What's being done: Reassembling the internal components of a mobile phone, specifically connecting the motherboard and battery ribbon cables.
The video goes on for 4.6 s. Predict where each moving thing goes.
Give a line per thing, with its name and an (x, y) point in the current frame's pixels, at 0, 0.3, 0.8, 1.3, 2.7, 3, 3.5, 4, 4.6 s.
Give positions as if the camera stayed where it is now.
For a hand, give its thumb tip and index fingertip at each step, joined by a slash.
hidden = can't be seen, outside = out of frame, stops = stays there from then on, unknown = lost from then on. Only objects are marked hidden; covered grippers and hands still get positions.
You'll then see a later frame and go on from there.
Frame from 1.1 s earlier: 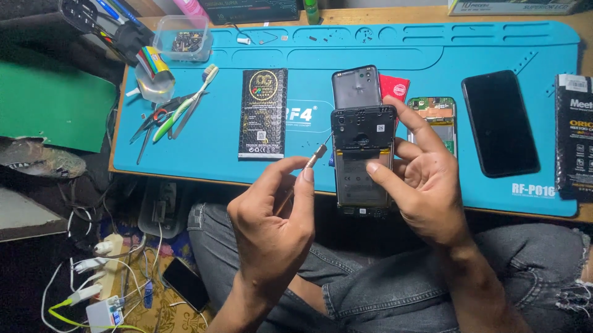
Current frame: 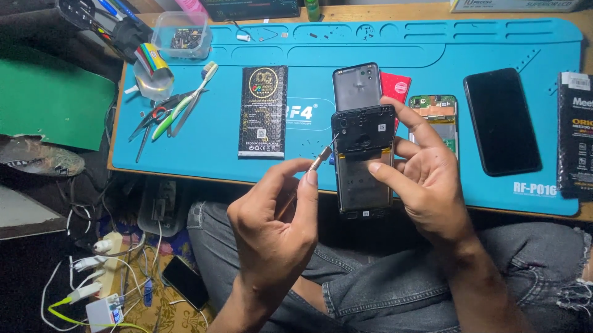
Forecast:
black phone with exposed battery: (364, 162) (362, 159) (360, 158) (359, 158) (349, 172) (354, 170) (352, 184) stops
small precision screwdriver: (306, 178) (302, 176) (302, 176) (300, 173) (197, 131) stops
left hand: (313, 174)/(317, 170) (309, 170)/(315, 167) (310, 169)/(314, 166) (304, 164)/(311, 166) (294, 161)/(303, 153) (312, 174)/(353, 159) (312, 181)/(382, 182) (315, 182)/(380, 180) (333, 202)/(370, 190)
right hand: (370, 164)/(384, 100) (365, 165)/(384, 105) (364, 167)/(375, 112) (364, 168)/(374, 112) (370, 148)/(373, 117) (367, 156)/(379, 118) (362, 175)/(369, 135) (357, 181)/(369, 135) (365, 193)/(362, 124)

